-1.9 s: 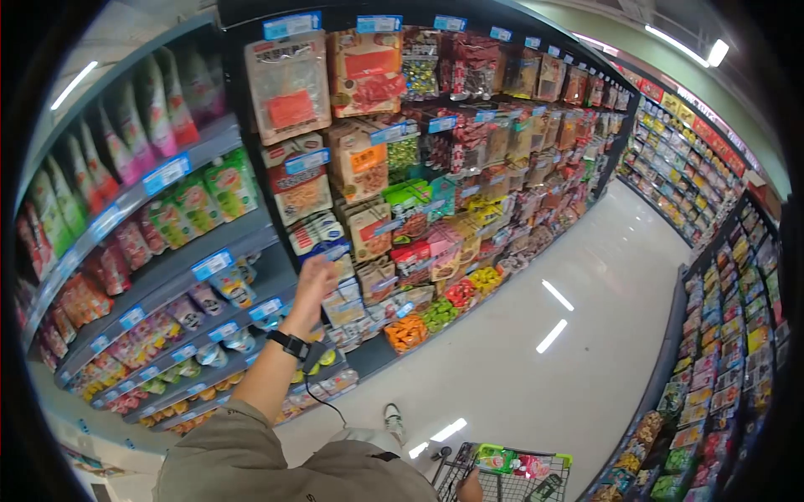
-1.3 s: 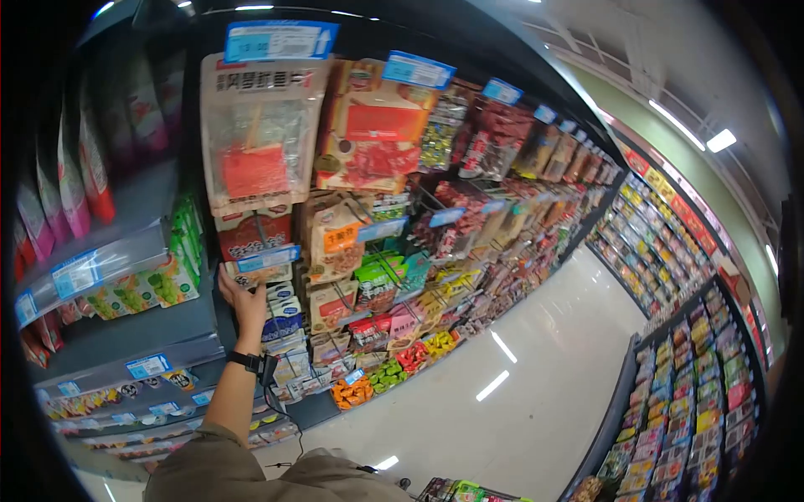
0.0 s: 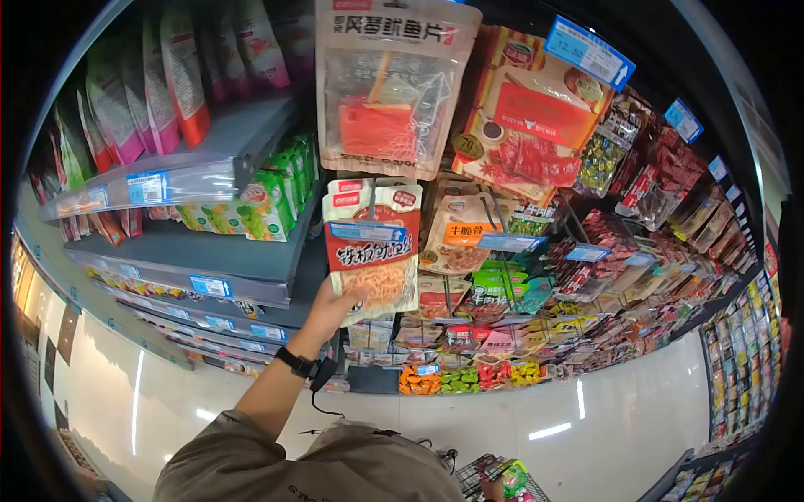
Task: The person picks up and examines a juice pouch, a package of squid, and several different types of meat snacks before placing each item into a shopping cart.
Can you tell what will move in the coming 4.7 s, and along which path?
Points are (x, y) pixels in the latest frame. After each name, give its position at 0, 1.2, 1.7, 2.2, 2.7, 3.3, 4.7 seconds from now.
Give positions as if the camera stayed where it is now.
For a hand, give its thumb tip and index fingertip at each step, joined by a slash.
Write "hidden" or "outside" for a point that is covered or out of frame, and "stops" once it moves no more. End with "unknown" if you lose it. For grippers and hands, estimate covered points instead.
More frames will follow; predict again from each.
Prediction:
red and cream squid packet: (374, 251) (579, 438) (549, 486) (548, 481) (547, 476) (553, 486) (544, 462)
red and cream squid packet: (358, 238) (444, 360) (480, 383) (475, 375) (462, 380) (479, 387) (550, 451)
wire shopping cart with green corners: (502, 483) outside stops
left hand: (367, 290)/(364, 271) (453, 370)/(465, 386) (481, 422)/(476, 444) (472, 400)/(476, 432) (466, 399)/(473, 426) (475, 400)/(480, 434) (537, 454)/(538, 440)
right hand: (490, 476)/(505, 469) (572, 443)/(549, 412) (534, 480)/(512, 447) (540, 477)/(516, 441) (538, 470)/(516, 438) (540, 478)/(520, 450) (527, 481)/(533, 469)

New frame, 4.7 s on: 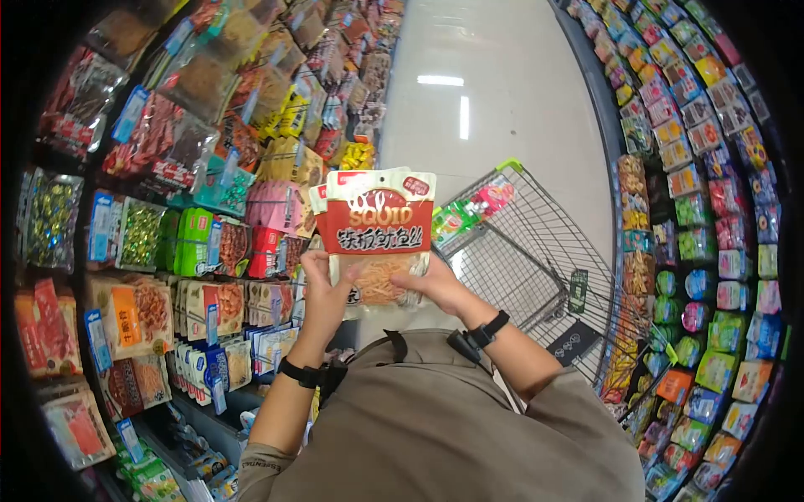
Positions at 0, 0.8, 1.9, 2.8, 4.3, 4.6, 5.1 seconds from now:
red and cream squid packet: (382, 238) (480, 251) stops
red and cream squid packet: (359, 235) (477, 255) hidden hidden hidden hidden hidden
orange and beige beef cartilage packet: (132, 316) (132, 316) (132, 316) (136, 319) (202, 345) (180, 359) (211, 352)
wire shopping cart with green corners: (528, 276) (528, 276) (528, 276) (424, 293) (359, 394) stops
left hand: (351, 264)/(332, 256) (278, 311)/(286, 312) (208, 340)/(204, 341) (142, 349)/(140, 348) (220, 406)/(191, 377) (229, 422)/(184, 377) (217, 402)/(209, 374)
right hand: (394, 279)/(394, 252) (474, 258)/(470, 263) (488, 276)/(486, 278) (426, 251)/(417, 251) (218, 380)/(213, 360) (196, 404)/(191, 380) (230, 378)/(231, 362)

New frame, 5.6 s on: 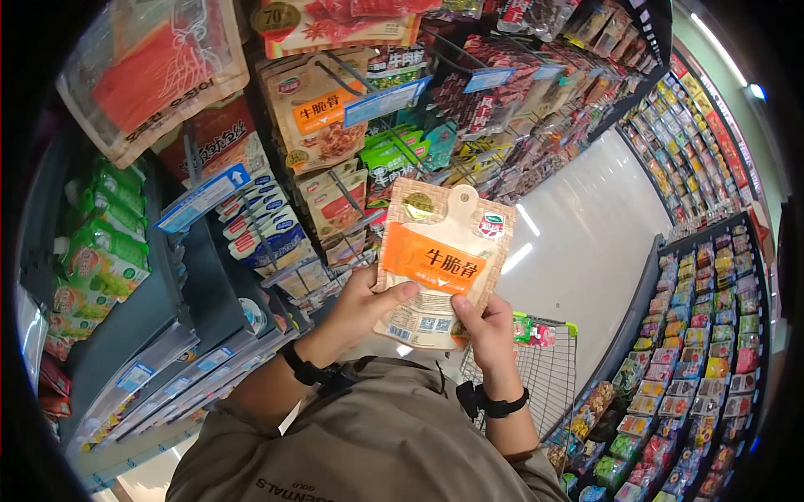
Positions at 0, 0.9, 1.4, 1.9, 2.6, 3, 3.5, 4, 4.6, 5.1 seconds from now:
orange and beige beef cartilage packet: (441, 265) (469, 268) (549, 307) (572, 342) (538, 267) (523, 282) (536, 306) (557, 283) (562, 296) (570, 365)
orange and beige beef cartilage packet: (317, 114) (323, 111) (332, 133) (390, 270) (475, 281) (498, 283) (514, 304) (547, 277) (559, 286) (568, 363)
left hand: (415, 286)/(421, 270) (316, 135)/(295, 133) (294, 142)/(291, 140) (353, 243)/(364, 229) (486, 255)/(499, 259) (498, 262)/(500, 264) (522, 283)/(527, 285) (544, 271)/(531, 265) (547, 316)/(541, 278) (537, 293)/(533, 288)
right hand: (457, 298)/(452, 288) (477, 304)/(475, 299) (557, 327)/(553, 319) (575, 362)/(572, 356) (554, 292)/(547, 283) (558, 306)/(544, 299) (553, 312)/(528, 290) (556, 294)/(546, 291) (557, 325)/(554, 302) (567, 385)/(564, 374)

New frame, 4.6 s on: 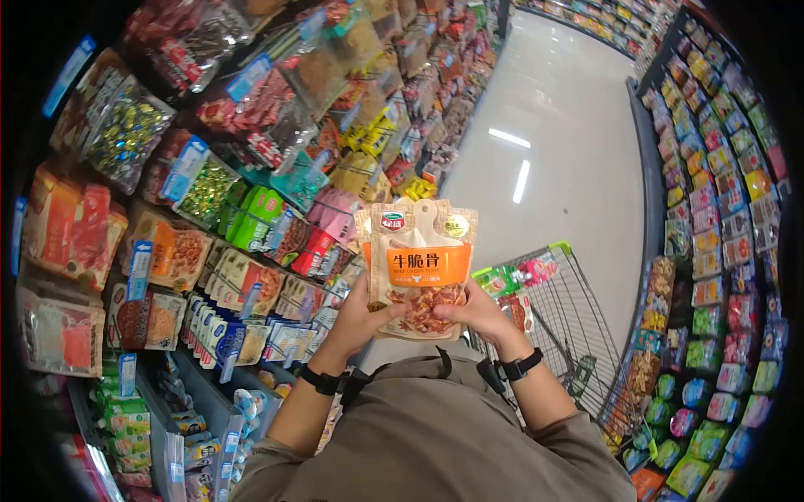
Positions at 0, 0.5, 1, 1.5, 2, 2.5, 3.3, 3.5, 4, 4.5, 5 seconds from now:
orange and beige beef cartilage packet: (423, 270) (578, 292) (555, 320) (547, 312) (544, 311) (544, 306) (553, 291) (554, 288) (557, 287) (562, 292) (562, 292)
orange and beige beef cartilage packet: (404, 265) (565, 296) (546, 327) (539, 320) (542, 325) (541, 329) hidden hidden hidden (547, 297) (547, 297)
left hand: (406, 308)/(389, 264) (398, 281)/(405, 271) (359, 289)/(367, 291) (353, 310)/(358, 312) (369, 315)/(373, 319) (387, 310)/(390, 316) (395, 310)/(399, 317) (397, 311)/(401, 317) (410, 312)/(412, 318) (406, 308)/(409, 313) (393, 297)/(397, 300)
right hand: (437, 306)/(439, 272) (565, 327)/(559, 312) (535, 343)/(538, 339) (519, 330)/(516, 326) (525, 331)/(527, 334) (522, 329)/(513, 336) (545, 316)/(537, 318) (551, 316)/(541, 318) (541, 317)/(527, 324) (549, 316)/(538, 329) (536, 322)/(530, 326)

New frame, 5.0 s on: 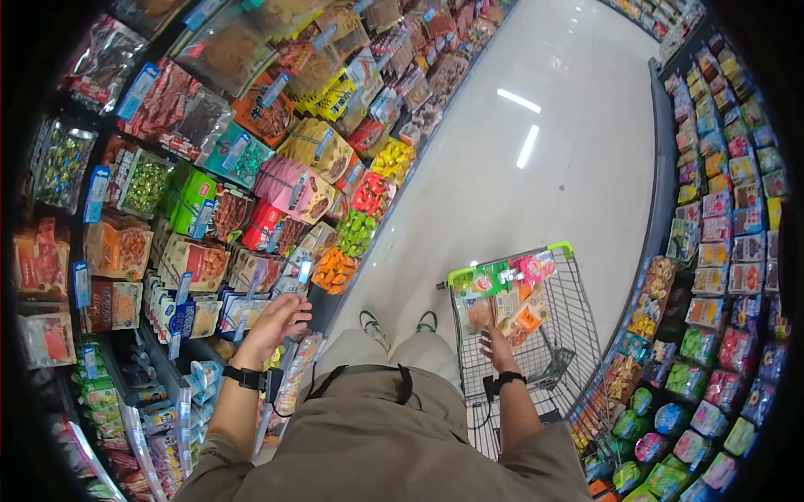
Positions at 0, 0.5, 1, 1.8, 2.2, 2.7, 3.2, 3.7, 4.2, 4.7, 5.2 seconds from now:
dark red beef jerky packet: (180, 110) (180, 110) (185, 108) (185, 107) (180, 113) (176, 110) (176, 116) (236, 101) (294, 82) (330, 62) (350, 36)
dark red beef jerky packet: hidden hidden hidden hidden hidden hidden hidden (219, 101) (236, 99) (237, 134) (234, 151)
wire shopping cart with green corners: (528, 339) (516, 320) (515, 254) (489, 192) (494, 162) (504, 130) (504, 126) (487, 115) (310, 63) stops
left hand: (294, 299)/(303, 300) (198, 221)/(196, 210) (174, 137)/(154, 146) (177, 122)/(151, 135) (182, 121)/(156, 142) (180, 112)/(159, 129) (178, 113)/(155, 127) (224, 116)/(211, 106) (244, 108)/(249, 102) (230, 165)/(231, 159) (221, 180)/(222, 170)
right hand: (490, 326)/(485, 326) (465, 310)/(469, 302) (473, 261)/(479, 256) (460, 197)/(471, 184) (470, 172)/(474, 163) (469, 156)/(474, 145) (475, 153)/(478, 148) (447, 123)/(455, 105) (302, 94)/(311, 73) (322, 71)/(338, 55) (319, 56)/(284, 70)

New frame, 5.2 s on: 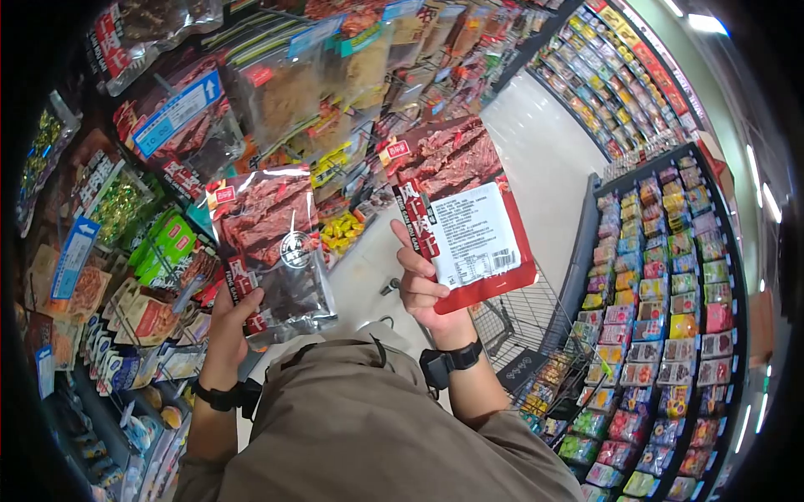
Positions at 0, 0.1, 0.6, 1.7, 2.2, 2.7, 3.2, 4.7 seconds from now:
dark red beef jerky packet: (459, 213) (462, 215) (463, 213) (458, 225) (365, 236) (456, 229) (516, 298) (444, 297)
dark red beef jerky packet: (273, 255) (273, 255) (287, 245) (306, 236) (358, 240) (450, 230) (514, 300) (442, 298)
left hand: (258, 292)/(249, 269) (259, 292)/(249, 268) (269, 286)/(262, 263) (274, 252)/(288, 253) (335, 250)/(341, 241) (451, 257)/(436, 232) (444, 246)/(436, 244) (412, 283)/(405, 289)
right hand: (443, 241)/(394, 224) (443, 242)/(395, 223) (438, 245)/(394, 231) (437, 243)/(396, 240) (379, 265)/(396, 248) (463, 268)/(463, 244) (517, 308)/(509, 306) (473, 304)/(480, 312)

